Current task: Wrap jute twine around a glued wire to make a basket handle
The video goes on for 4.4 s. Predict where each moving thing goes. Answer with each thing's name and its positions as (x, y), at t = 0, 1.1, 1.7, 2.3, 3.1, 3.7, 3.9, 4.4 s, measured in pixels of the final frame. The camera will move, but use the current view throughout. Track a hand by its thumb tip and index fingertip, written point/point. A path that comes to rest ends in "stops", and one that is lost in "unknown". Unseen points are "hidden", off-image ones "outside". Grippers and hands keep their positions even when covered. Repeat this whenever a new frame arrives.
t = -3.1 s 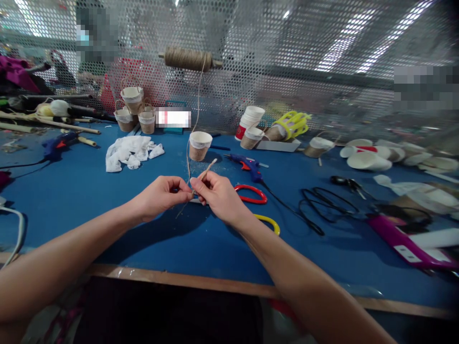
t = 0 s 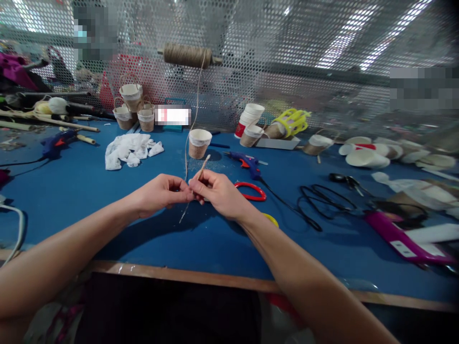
jute twine strand: (193, 124) (193, 125) (193, 124) (191, 119) (189, 113) (192, 114) stops
left hand: (196, 196)/(190, 199) (194, 194)/(186, 199) (195, 194)/(188, 199) (196, 195)/(186, 199) (194, 184)/(180, 192) (192, 190)/(182, 197) stops
right hand: (188, 181)/(192, 188) (189, 181)/(195, 189) (187, 181)/(197, 191) (187, 183)/(192, 191) (184, 171)/(186, 179) (183, 179)/(191, 189) (185, 175)/(190, 185) (188, 176)/(193, 186)

